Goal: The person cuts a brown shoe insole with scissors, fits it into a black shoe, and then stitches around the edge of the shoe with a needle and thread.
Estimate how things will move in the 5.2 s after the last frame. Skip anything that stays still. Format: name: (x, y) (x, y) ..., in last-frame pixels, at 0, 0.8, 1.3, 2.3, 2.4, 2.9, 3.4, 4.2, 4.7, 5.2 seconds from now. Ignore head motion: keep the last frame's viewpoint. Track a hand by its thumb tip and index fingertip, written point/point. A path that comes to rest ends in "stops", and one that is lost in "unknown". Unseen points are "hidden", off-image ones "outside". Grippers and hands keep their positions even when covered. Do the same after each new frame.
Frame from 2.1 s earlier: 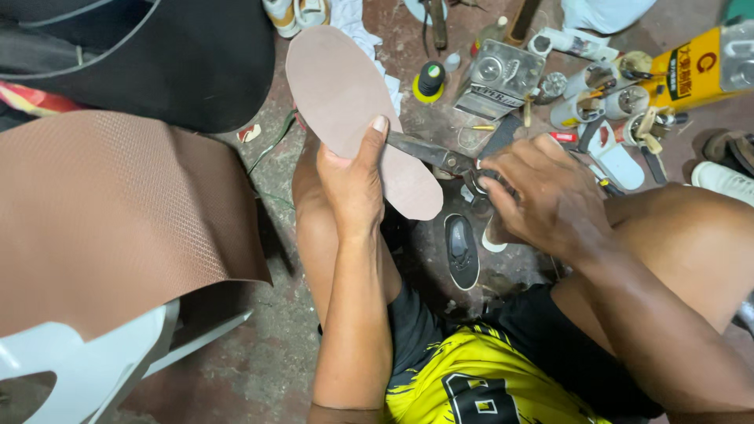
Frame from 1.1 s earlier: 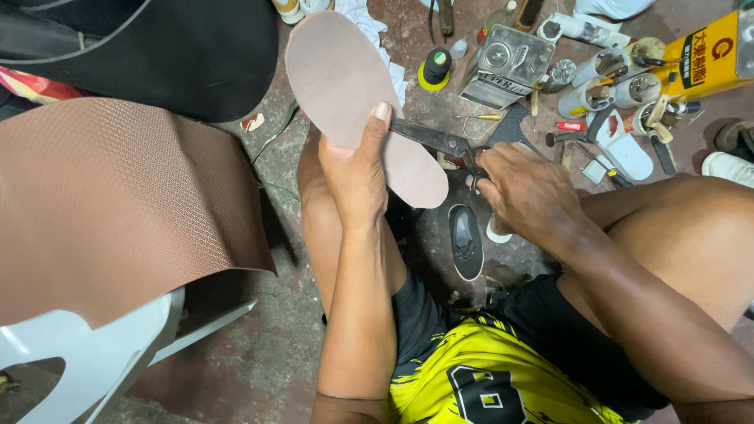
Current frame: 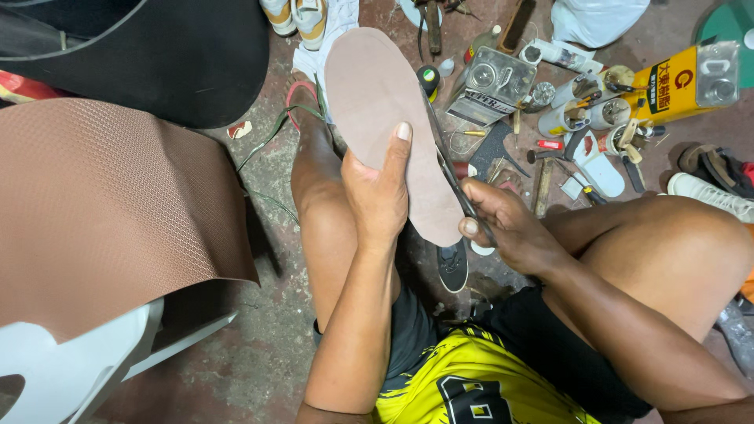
light brown shoe insole: (392, 133) (406, 147) (396, 139) (406, 160) (413, 174) (418, 177) (412, 187) (418, 195) (418, 193) (422, 207)
large dark metal scissors: (449, 168) (457, 178) (454, 177) (455, 183) (455, 183) (458, 182) (452, 184) (456, 186) (457, 185) (463, 186)
left hand: (404, 130)/(396, 115) (417, 141)/(409, 127) (394, 127)/(388, 107) (397, 128)/(391, 115) (407, 135)/(402, 123) (411, 141)/(408, 127) (401, 128)/(396, 119) (412, 136)/(409, 128) (411, 134)/(407, 123) (424, 147)/(422, 139)
right hand: (460, 222)/(449, 219) (469, 209)/(438, 198) (462, 213)/(465, 220) (460, 221)/(460, 227) (463, 219)/(459, 225) (464, 221)/(471, 228) (459, 227)/(461, 228) (465, 219)/(458, 228) (461, 224)/(466, 227) (471, 218)/(464, 222)

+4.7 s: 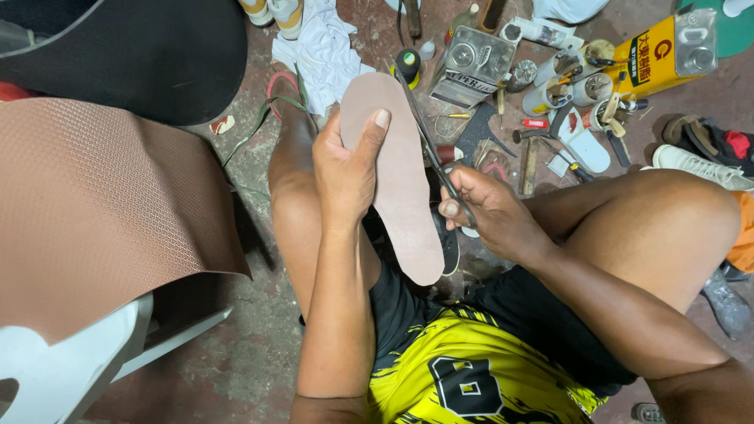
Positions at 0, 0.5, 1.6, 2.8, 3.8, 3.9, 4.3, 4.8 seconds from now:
light brown shoe insole: (396, 175) (401, 189) (392, 195) (393, 216) (374, 223) (373, 224) (367, 233) (369, 200)
large dark metal scissors: (437, 165) (442, 166) (442, 162) (453, 165) (451, 170) (452, 170) (454, 176) (457, 150)
left hand: (384, 114)/(381, 103) (399, 127)/(398, 119) (396, 132)/(400, 128) (411, 153)/(416, 149) (400, 166)/(404, 161) (398, 165)/(403, 161) (402, 183)/(403, 179) (351, 137)/(385, 141)
right hand: (443, 204)/(448, 208) (451, 197)/(446, 202) (447, 200)/(456, 203) (463, 195)/(462, 202) (461, 209)/(474, 206) (465, 213)/(476, 209) (470, 217)/(483, 210) (476, 193)/(486, 195)

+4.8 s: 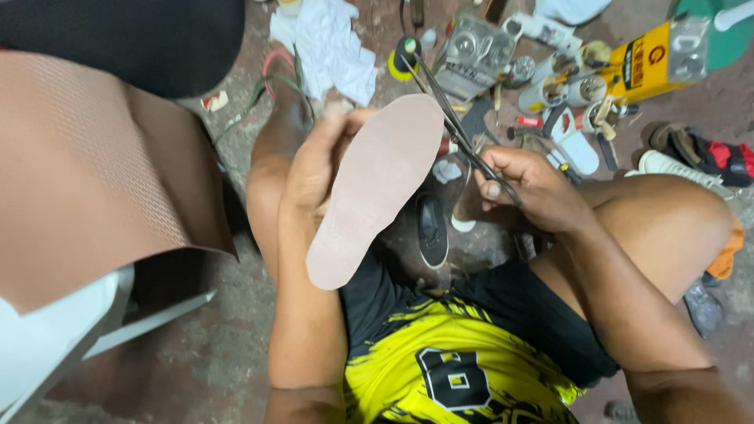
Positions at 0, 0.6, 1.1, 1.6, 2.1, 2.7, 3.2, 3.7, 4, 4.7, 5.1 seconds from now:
light brown shoe insole: (373, 188) (340, 114) (338, 149) (322, 141) (316, 135) (325, 114) (313, 110) (305, 101) (302, 98) (305, 89) (320, 94)
large dark metal scissors: (464, 144) (457, 120) (459, 127) (450, 134) (452, 140) (444, 149) (446, 150) (445, 149) (443, 154) stops
left hand: (359, 122)/(392, 129) (377, 134)/(375, 104) (420, 118)/(417, 111) (403, 115)/(395, 103) (412, 120)/(409, 110) (394, 112)/(378, 96) (399, 117)/(388, 104) (407, 129)/(399, 118) (401, 125)/(392, 112) (401, 139)/(392, 110) (409, 154)/(401, 126)
right hand: (481, 188)/(490, 191) (468, 186)/(476, 187) (467, 186)/(463, 183) (454, 195)/(465, 191) (460, 192)/(462, 191) (445, 202)/(459, 198) (449, 206)/(465, 202) (456, 204)/(460, 198) (448, 204)/(462, 204) (451, 208)/(466, 204) (456, 213)/(463, 206)

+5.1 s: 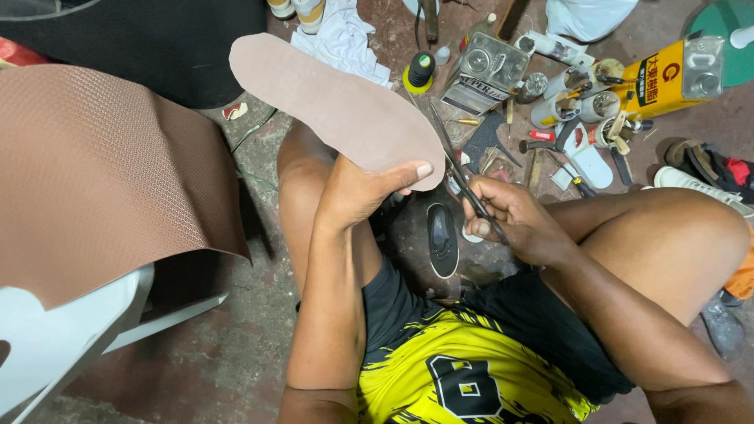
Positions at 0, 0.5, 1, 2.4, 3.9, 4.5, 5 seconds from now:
light brown shoe insole: (342, 111) (339, 111) (341, 110) (347, 89) (370, 95) (361, 93) (371, 98)
left hand: (424, 168)/(417, 142) (419, 169)/(412, 143) (420, 172)/(412, 133) (407, 136)/(398, 123) (417, 150)/(408, 128) (414, 145)/(407, 128) (422, 155)/(417, 134)

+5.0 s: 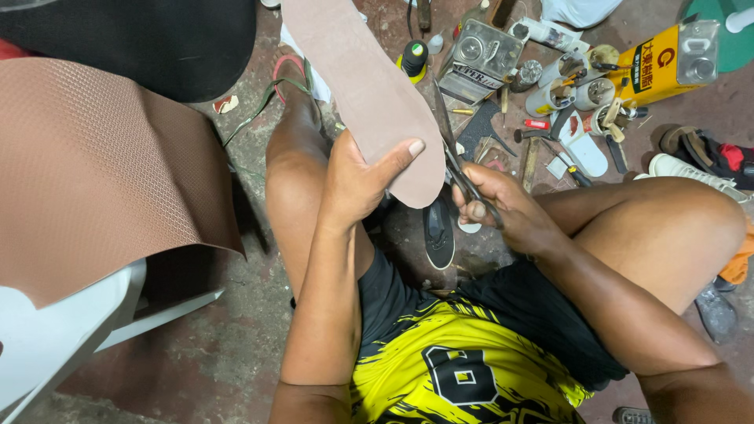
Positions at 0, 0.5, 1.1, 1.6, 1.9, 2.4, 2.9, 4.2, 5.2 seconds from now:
light brown shoe insole: (364, 90) (361, 87) (371, 90) (376, 100) (381, 101) (377, 99) (381, 103) (385, 108) (403, 119)
left hand: (417, 148)/(412, 126) (411, 145)/(403, 122) (417, 150)/(412, 124) (410, 118)/(395, 99) (413, 120)/(398, 100) (410, 119)/(395, 101) (415, 124)/(400, 105) (416, 129)/(404, 110) (433, 136)/(421, 119)

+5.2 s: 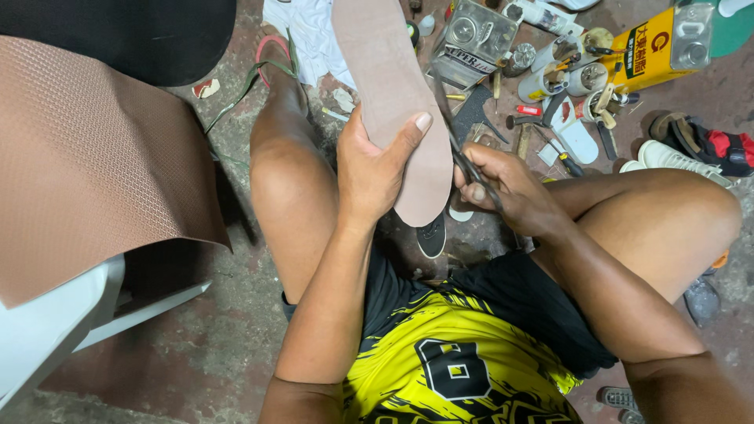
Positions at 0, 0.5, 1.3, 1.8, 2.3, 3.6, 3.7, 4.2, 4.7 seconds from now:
light brown shoe insole: (392, 100) (389, 100) (396, 106) (397, 105) (406, 117) (395, 171) (395, 174) (396, 179) (388, 182)
large dark metal scissors: (461, 154) (457, 153) (458, 152) (454, 148) (456, 146) (448, 136) (449, 136) (453, 141) (454, 149)
left hand: (424, 119)/(412, 101) (421, 119)/(408, 98) (424, 126)/(415, 109) (425, 123)/(415, 106) (433, 128)/(424, 113) (408, 113)/(410, 113) (409, 118)/(414, 113) (414, 125)/(415, 116) (410, 130)/(420, 128)
right hand: (465, 188)/(464, 189) (467, 192)/(471, 190) (467, 189)/(468, 189) (457, 190)/(465, 186) (453, 183)/(460, 182) (465, 179)/(464, 178) (466, 182)/(464, 179) (469, 195)/(471, 182) (465, 200)/(486, 187)

